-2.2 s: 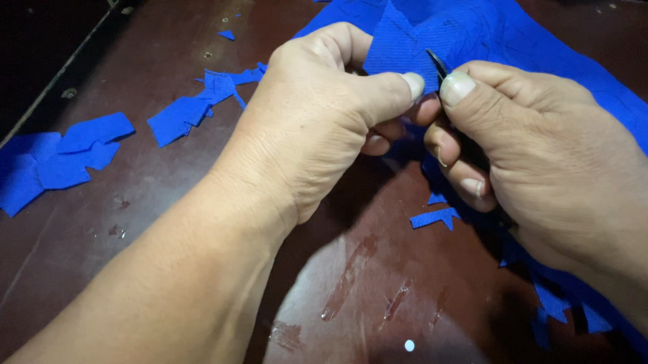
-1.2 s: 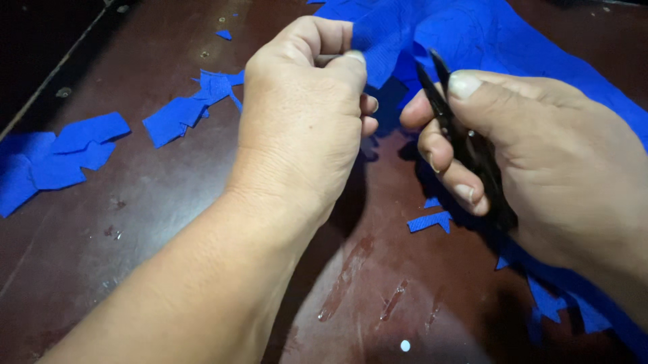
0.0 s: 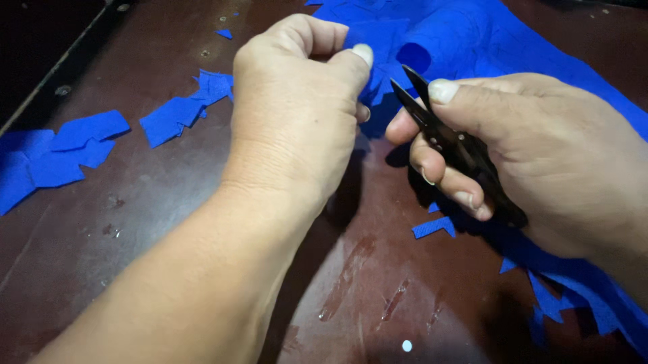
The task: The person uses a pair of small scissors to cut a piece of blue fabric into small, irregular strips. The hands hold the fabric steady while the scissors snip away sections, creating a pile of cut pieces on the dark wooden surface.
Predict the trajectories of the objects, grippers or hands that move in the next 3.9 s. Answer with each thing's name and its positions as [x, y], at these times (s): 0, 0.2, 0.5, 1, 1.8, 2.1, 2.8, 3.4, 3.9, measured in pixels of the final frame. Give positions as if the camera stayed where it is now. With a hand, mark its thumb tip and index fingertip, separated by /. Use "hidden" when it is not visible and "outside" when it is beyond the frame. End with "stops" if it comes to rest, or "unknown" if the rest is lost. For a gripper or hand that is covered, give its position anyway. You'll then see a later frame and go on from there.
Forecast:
large blue fabric sheet: [506, 51] [507, 49] [507, 49] [503, 51] [501, 54] [503, 54] [508, 50] [508, 54] [517, 41]
left hand: [364, 47]/[361, 51] [375, 45]/[372, 59] [379, 47]/[370, 59] [383, 49]/[379, 68] [382, 52]/[378, 69] [383, 52]/[379, 70] [394, 60]/[381, 56] [398, 59]/[392, 66] [399, 57]/[394, 68]
right hand: [429, 87]/[386, 139] [419, 85]/[385, 145] [422, 86]/[386, 141] [423, 87]/[398, 140] [420, 86]/[401, 137] [419, 90]/[399, 140] [431, 83]/[393, 133] [430, 83]/[415, 142] [430, 80]/[407, 131]

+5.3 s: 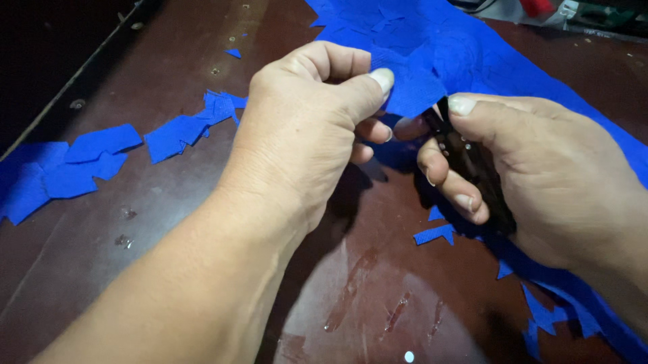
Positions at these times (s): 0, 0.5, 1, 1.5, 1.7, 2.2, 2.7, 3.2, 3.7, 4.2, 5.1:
small black scissors: [471, 160] [466, 161] [469, 161] [464, 164] [464, 165] [463, 166] [465, 166] [480, 150] [457, 159] stops
left hand: [390, 74]/[377, 74] [393, 83]/[377, 90] [403, 84]/[380, 93] [406, 90]/[386, 100] [406, 99]/[391, 105] [408, 95]/[392, 103] [406, 103]/[392, 107] [363, 76]/[373, 72] [388, 74]/[374, 89] [409, 79]/[392, 97] [395, 102]/[392, 86]
right hand: [450, 105]/[401, 140] [447, 105]/[406, 149] [446, 97]/[436, 171] [435, 102]/[422, 149] [437, 105]/[430, 148] [437, 103]/[434, 150] [422, 94]/[410, 137] [468, 96]/[423, 125] [433, 106]/[406, 144] [428, 106]/[429, 156] [433, 99]/[437, 158]

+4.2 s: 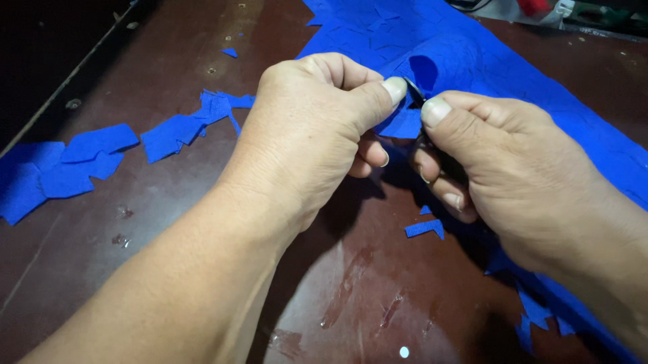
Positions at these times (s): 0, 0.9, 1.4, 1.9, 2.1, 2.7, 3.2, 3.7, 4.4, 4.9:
small black scissors: [448, 162] [452, 160] [454, 161] [461, 152] [471, 142] [481, 147] [460, 156] [448, 163] stops
large blue fabric sheet: [486, 69] [488, 67] [487, 71] [490, 67] [503, 64] [503, 77] [488, 76] stops
left hand: [403, 80]/[386, 97] [389, 102]/[386, 86] [396, 105]/[393, 97] [376, 120]/[405, 91] [371, 108]/[377, 81] [381, 83]/[381, 72] [345, 62]/[345, 42] [357, 65]/[355, 52] [361, 64]/[358, 53] [367, 68]/[365, 59]
right hand: [422, 105]/[423, 155] [426, 99]/[431, 157] [430, 101]/[435, 154] [448, 93]/[422, 124] [479, 65]/[417, 111] [437, 104]/[425, 113] [445, 94]/[395, 128] [426, 106]/[391, 144] [429, 103]/[394, 143] [419, 107]/[396, 145]

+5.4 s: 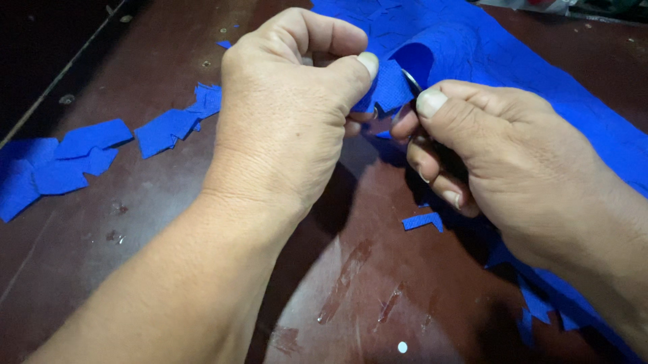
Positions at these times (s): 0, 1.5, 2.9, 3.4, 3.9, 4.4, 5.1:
small black scissors: [449, 157] [460, 144] [579, 169] [564, 131] [561, 124] [531, 105] [557, 111]
large blue fabric sheet: [486, 63] [498, 51] [485, 65] [482, 105] [494, 111] [470, 103] [464, 90]
left hand: [369, 58]/[367, 45] [379, 63]/[376, 54] [357, 178]/[325, 151] [333, 126]/[330, 122] [435, 77]/[419, 99] [442, 93]/[429, 120] [392, 128]/[386, 123]
right hand: [420, 95]/[398, 136] [439, 82]/[419, 116] [527, 165]/[440, 146] [523, 145]/[522, 114] [520, 142]/[512, 110] [499, 124]/[508, 91] [524, 121]/[542, 103]

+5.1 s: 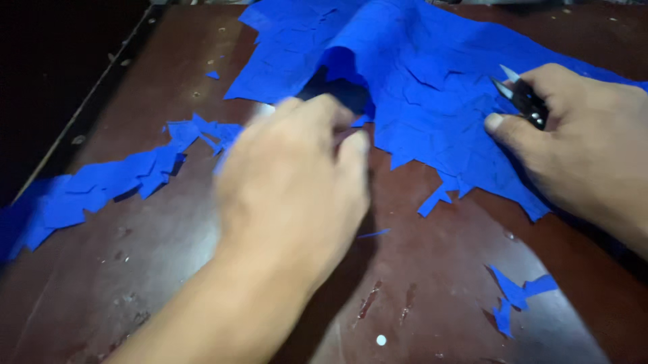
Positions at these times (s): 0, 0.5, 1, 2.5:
small black scissors: [525, 101] [524, 100] [520, 101] [211, 151]
large blue fabric sheet: [435, 91] [429, 87] [433, 80] [318, 87]
pile of cut blue fabric pieces: [81, 192] [145, 174] [24, 213] outside
left hand: [353, 136]/[351, 132] [161, 185]/[135, 169] [236, 199]/[163, 153] [179, 211]/[69, 171]
right hand: [494, 114]/[512, 95] [494, 117]/[506, 96] [495, 115]/[506, 98] [219, 142]/[163, 99]

